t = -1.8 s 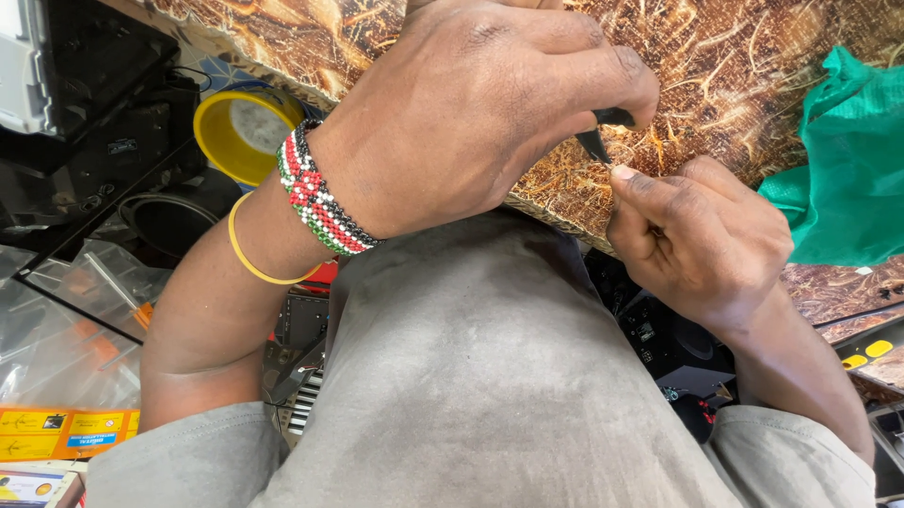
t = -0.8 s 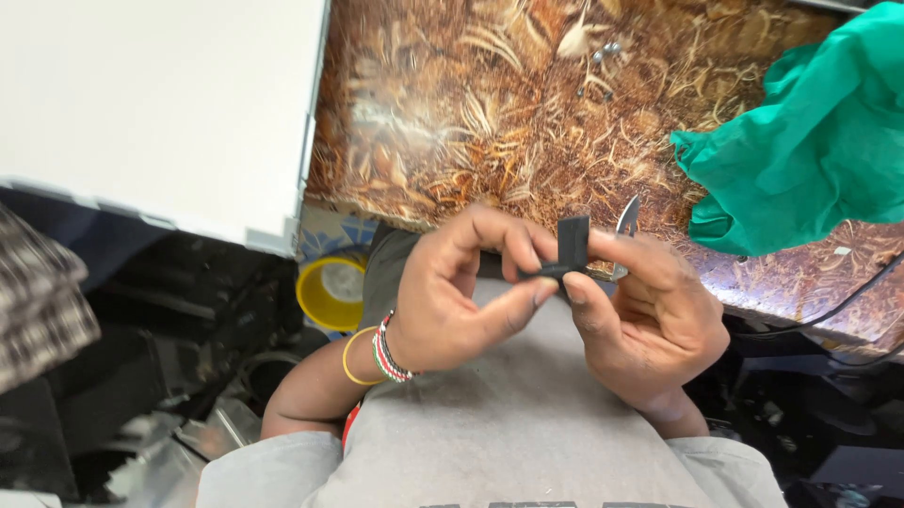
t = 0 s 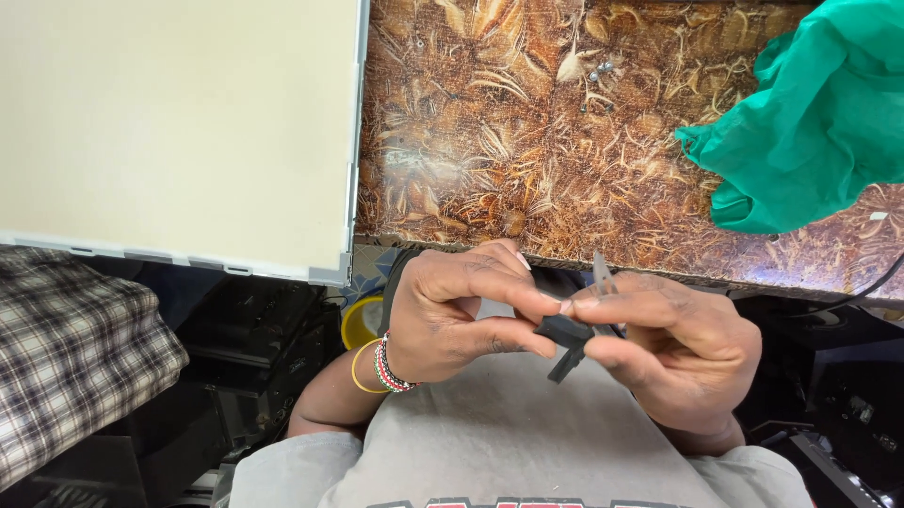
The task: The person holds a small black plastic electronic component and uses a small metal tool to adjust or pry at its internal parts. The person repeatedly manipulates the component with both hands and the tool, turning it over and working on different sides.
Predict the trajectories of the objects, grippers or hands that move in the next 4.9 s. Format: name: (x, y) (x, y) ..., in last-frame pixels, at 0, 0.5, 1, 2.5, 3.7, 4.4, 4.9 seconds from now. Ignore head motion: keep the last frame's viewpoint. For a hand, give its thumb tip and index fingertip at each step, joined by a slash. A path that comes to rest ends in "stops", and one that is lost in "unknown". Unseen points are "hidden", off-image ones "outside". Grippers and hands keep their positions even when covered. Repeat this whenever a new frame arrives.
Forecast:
small black plastic component: (566, 339) (574, 335) (574, 350) (564, 395) (580, 418) (579, 395) (576, 387)
small metal scalpel blade: (602, 274) (600, 280) (602, 291) (582, 398) (585, 406) (583, 396) (580, 389)
left hand: (545, 349)/(550, 305) (567, 365)/(557, 321) (578, 372)/(580, 311) (543, 398)/(559, 371) (558, 410)/(570, 394) (558, 391)/(573, 379) (557, 388)/(575, 370)
right hand: (590, 348)/(590, 306) (585, 340)/(597, 307) (595, 347)/(595, 312) (618, 398)/(624, 398) (622, 411)/(623, 406) (620, 394)/(618, 396) (624, 410)/(612, 390)

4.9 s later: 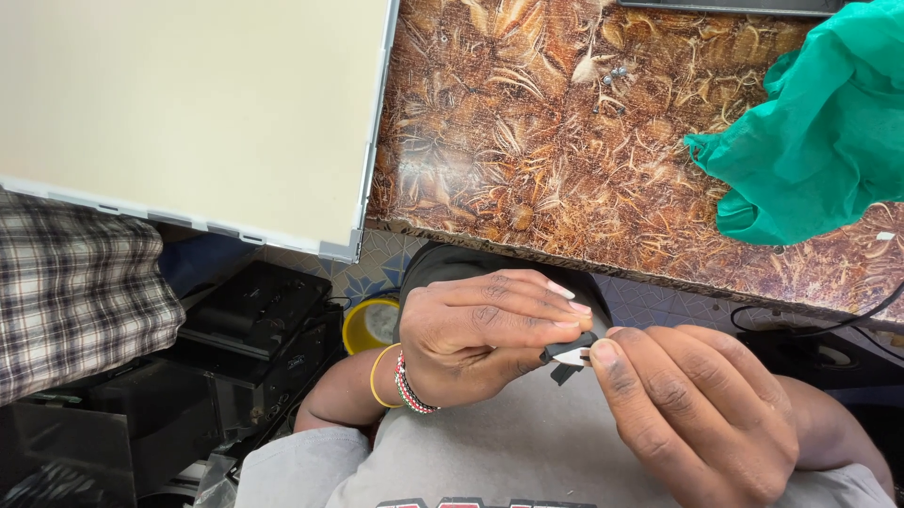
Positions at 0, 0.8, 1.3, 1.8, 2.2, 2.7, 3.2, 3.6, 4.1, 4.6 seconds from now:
small black plastic component: (569, 351) (561, 370) (562, 373) (567, 371) (567, 371) (569, 376) (575, 394) (577, 403) (583, 418) (576, 407)
small metal scalpel blade: (573, 357) (582, 365) (586, 368) (587, 363) (584, 361) (580, 363) (582, 380) (577, 384) (586, 394) (606, 377)
left hand: (552, 352)/(569, 335) (553, 374)/(571, 341) (554, 379)/(571, 343) (553, 375)/(571, 341) (558, 373)/(565, 342) (559, 375)/(567, 345) (561, 395)/(570, 366) (557, 404)/(568, 378) (570, 420)/(577, 392) (559, 415)/(571, 384)
right hand: (615, 378)/(604, 359) (618, 393)/(618, 367) (626, 398)/(618, 368) (618, 389)/(609, 363) (626, 378)/(607, 352) (617, 391)/(608, 358) (619, 408)/(604, 379) (610, 410)/(589, 386) (618, 418)/(598, 390) (645, 417)/(623, 377)

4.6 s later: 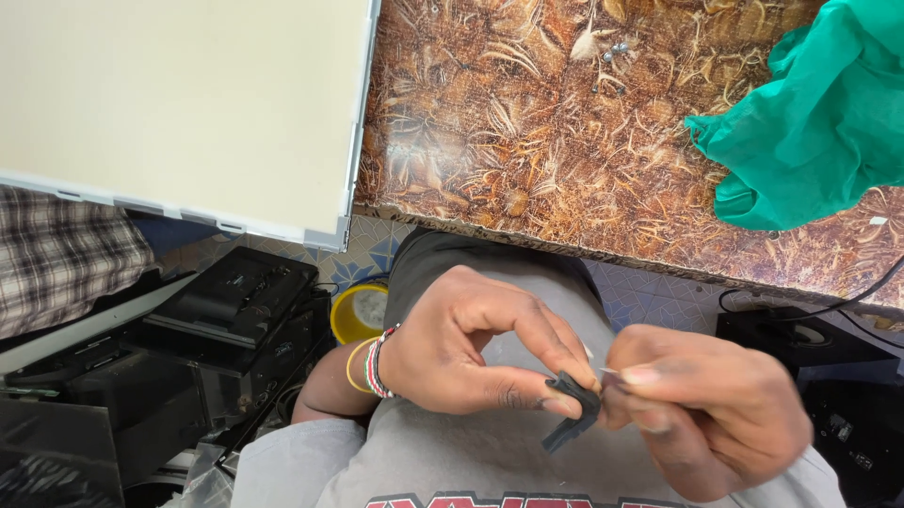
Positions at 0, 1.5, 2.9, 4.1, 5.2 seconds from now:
small black plastic component: (578, 404) (577, 389) (562, 317) (644, 268) (511, 190)
small metal scalpel blade: (610, 373) (574, 389) (604, 251) hidden hidden
left hand: (559, 412)/(572, 379) (557, 392)/(575, 367) (552, 309)/(575, 281) (568, 279)/(603, 207) unknown
right hand: (650, 414)/(629, 373) (611, 396)/(616, 392) (584, 306)/(585, 287) (762, 297)/(771, 303) (731, 268)/(688, 241)

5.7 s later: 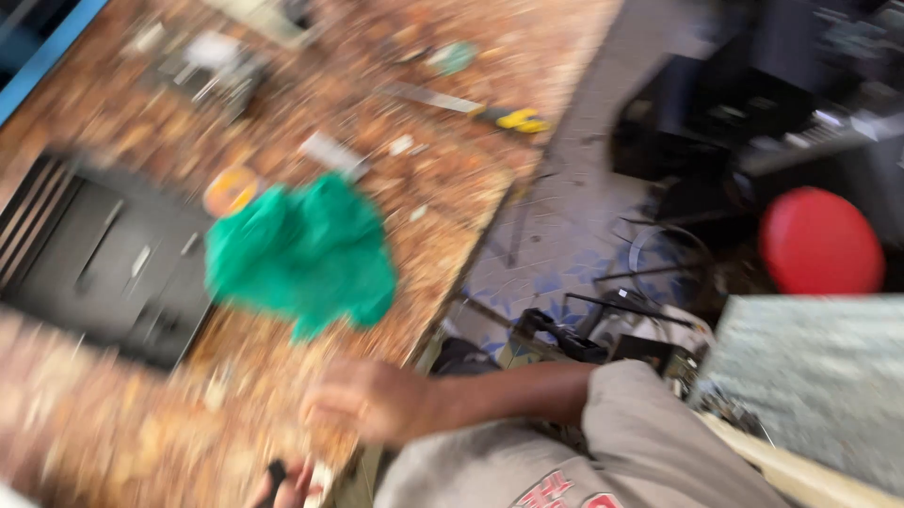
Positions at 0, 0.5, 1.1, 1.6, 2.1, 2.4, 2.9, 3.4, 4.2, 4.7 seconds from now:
small black plastic component: (275, 477) outside outside outside outside outside outside outside outside outside
small metal scalpel blade: hidden (223, 404) outside outside outside outside outside outside outside outside
left hand: (275, 483)/(302, 469) outside outside outside outside outside outside outside outside outside
right hand: (315, 418)/(310, 415) (231, 436)/(227, 433) outside outside outside outside outside outside outside outside

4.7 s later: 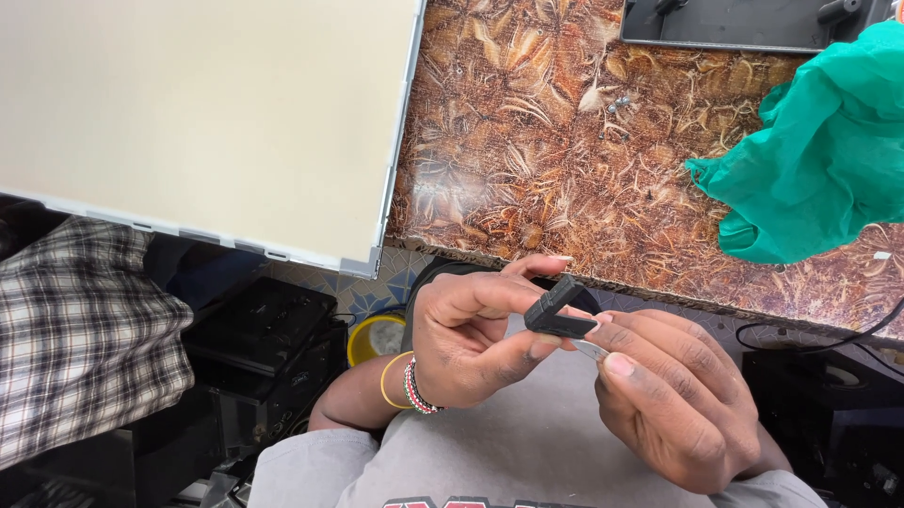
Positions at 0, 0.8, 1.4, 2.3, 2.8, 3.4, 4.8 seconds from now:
small black plastic component: (559, 310) (562, 311) (564, 315) (586, 309) (605, 309) (578, 303) (583, 320)
small metal scalpel blade: (589, 350) (584, 337) (576, 338) (659, 312) (649, 286) (607, 342) (590, 345)
left hand: (556, 340)/(563, 316) (562, 338)/(560, 312) (564, 343)/(563, 329) (559, 329)/(565, 318) (572, 321)/(576, 306) (558, 325)/(562, 296) (560, 351)/(567, 329)
right hand: (606, 356)/(627, 367) (601, 351)/(619, 349) (601, 337)/(605, 342) (582, 328)/(610, 317) (618, 341)/(626, 330) (638, 367)/(629, 334) (620, 375)/(623, 349)

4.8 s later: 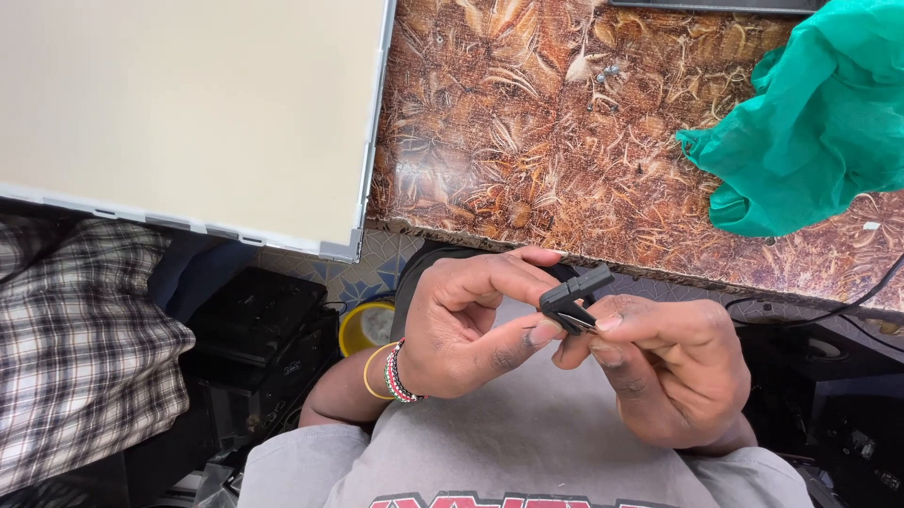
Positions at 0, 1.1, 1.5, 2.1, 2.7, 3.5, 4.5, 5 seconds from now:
small black plastic component: (573, 296) (574, 308) (579, 321) (585, 320) (578, 317) (584, 317) (578, 321) (567, 324)
small metal scalpel blade: (581, 323) (586, 324) (591, 340) (583, 338) (598, 352) (584, 336) (583, 344) (581, 352)
left hand: (550, 330)/(556, 307) (550, 339)/(563, 323) (543, 343)/(560, 334) (554, 342)/(562, 335) (546, 338)/(560, 330) (549, 336)/(558, 333) (560, 343)/(563, 321) (561, 354)/(556, 330)
right hand: (612, 353)/(616, 326) (612, 357)/(597, 331) (617, 368)/(604, 347) (622, 369)/(611, 344) (628, 372)/(618, 352) (618, 362)/(602, 333) (610, 361)/(611, 347) (594, 350)/(619, 365)

